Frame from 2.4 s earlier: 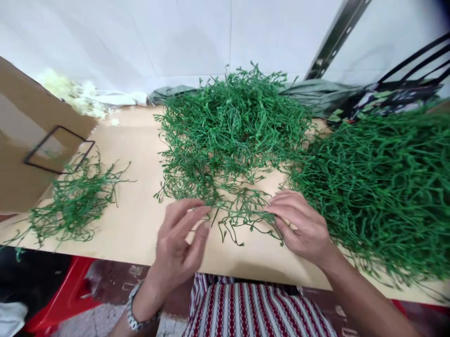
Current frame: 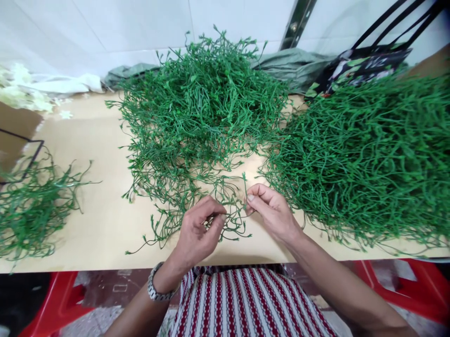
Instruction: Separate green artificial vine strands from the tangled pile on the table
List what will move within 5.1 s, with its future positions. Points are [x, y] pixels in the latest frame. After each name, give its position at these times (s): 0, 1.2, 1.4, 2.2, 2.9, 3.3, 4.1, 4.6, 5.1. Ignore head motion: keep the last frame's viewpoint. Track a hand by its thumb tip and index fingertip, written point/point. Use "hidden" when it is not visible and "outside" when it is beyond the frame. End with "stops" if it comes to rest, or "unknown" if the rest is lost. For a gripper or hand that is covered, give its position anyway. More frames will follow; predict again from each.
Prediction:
green artificial vine sprig: [232, 213] [235, 225] [239, 233] [236, 208] [237, 209] [236, 229] [239, 205] [240, 206] [239, 212]
left hand: [226, 212]/[231, 217] [232, 223]/[236, 228] [231, 236]/[233, 246] [238, 196]/[236, 200] [232, 209]/[235, 211] [231, 226]/[226, 240] [233, 190]/[235, 197] [235, 187]/[238, 192] [238, 189]/[238, 191]
right hand: [247, 197]/[247, 200] [238, 222]/[233, 222] [245, 233]/[244, 240] [238, 207]/[229, 189] [247, 207]/[242, 212] [255, 218]/[255, 229] [235, 197]/[232, 198] [234, 198]/[233, 206] [234, 201]/[233, 208]

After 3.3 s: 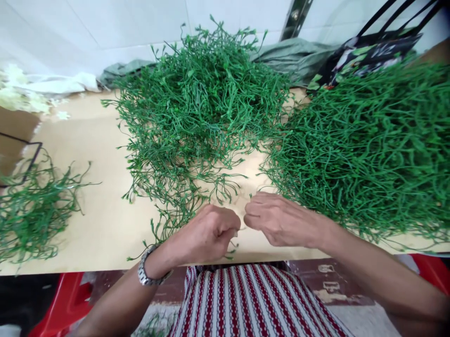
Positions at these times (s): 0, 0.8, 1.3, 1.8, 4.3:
green artificial vine sprig: [238, 229] [240, 204] [241, 205] [241, 212] hidden
left hand: [233, 226]/[228, 240] [234, 189]/[236, 197] [236, 186]/[239, 192] [239, 188]/[239, 190] [217, 234]/[212, 255]
right hand: [257, 218]/[257, 229] [236, 196]/[233, 198] [235, 198]/[235, 206] [235, 200]/[235, 208] unknown

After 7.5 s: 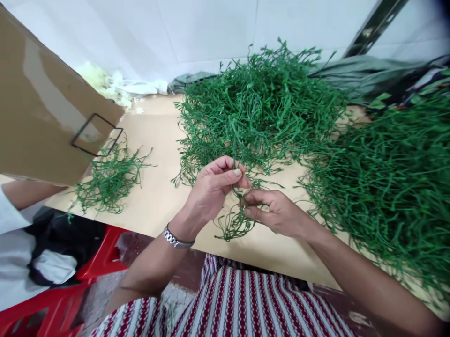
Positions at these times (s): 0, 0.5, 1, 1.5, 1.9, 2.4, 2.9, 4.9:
green artificial vine sprig: [236, 213] [244, 216] [245, 211] [254, 218] [269, 211] [276, 214] [257, 253] [282, 198]
left hand: [245, 174]/[238, 172] [216, 205]/[225, 193] [180, 201]/[199, 204] [249, 208]/[252, 211] [255, 214]/[268, 210] [268, 213]/[270, 222] unknown
right hand: [244, 210]/[242, 211] [255, 212]/[253, 212] [249, 207]/[248, 209] [263, 206]/[258, 206] [261, 216]/[255, 217] [282, 212]/[273, 213] [336, 249]/[339, 267] [283, 202]/[278, 211]

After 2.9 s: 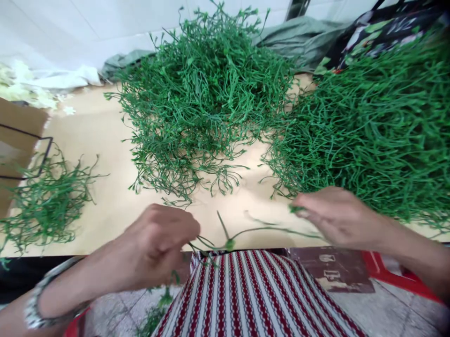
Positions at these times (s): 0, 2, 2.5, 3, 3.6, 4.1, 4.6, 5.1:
green artificial vine sprig: [225, 243] [237, 184] [251, 161] [267, 148] [248, 184] [246, 195] [226, 164] [228, 166]
right hand: [290, 220]/[294, 236] [238, 188]/[236, 198] [257, 166]/[254, 178] [264, 144]/[259, 158] [262, 189]/[257, 195] [253, 194]/[255, 206] unknown

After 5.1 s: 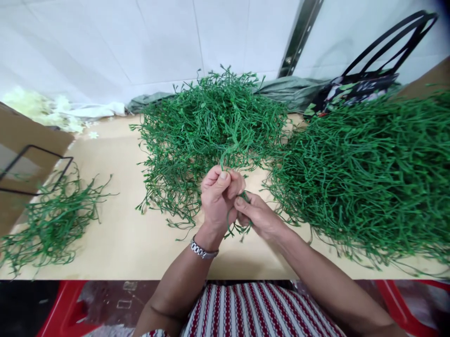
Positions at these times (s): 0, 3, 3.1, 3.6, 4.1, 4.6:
tangled clump of green vine strands: hidden hidden [215, 170] [219, 168] [214, 187] [214, 209]
left hand: [231, 170]/[236, 182] [127, 204]/[131, 202] [179, 209]/[189, 203] [194, 191]/[195, 189] [184, 179]/[188, 184] [209, 224]/[220, 216]
right hand: [233, 200]/[236, 209] [270, 183]/[265, 177] [230, 194]/[228, 191] [246, 171]/[239, 171] [249, 203]/[241, 207] [234, 190]/[225, 184]

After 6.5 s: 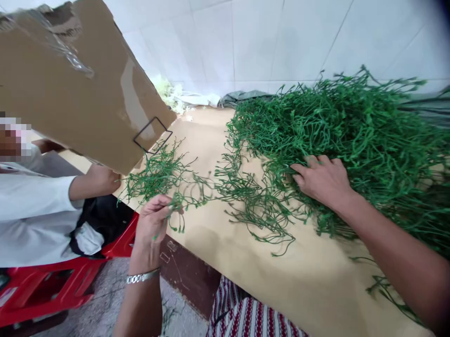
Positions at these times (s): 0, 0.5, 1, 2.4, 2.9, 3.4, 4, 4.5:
green artificial vine sprig: [181, 198] [169, 209] [165, 205] [439, 300] [438, 317] [406, 308] [377, 276] [364, 269]
left hand: [176, 207]/[172, 205] [157, 203]/[159, 206] [164, 209]/[153, 201] [306, 217]/[316, 201] [354, 263]/[344, 254] [344, 266]/[351, 269] [335, 272]/[369, 281] [336, 261]/[345, 263]
right hand: [295, 173]/[294, 166] [259, 230]/[251, 217] [263, 201]/[259, 196] [389, 255]/[378, 264] [380, 279]/[371, 287] unknown

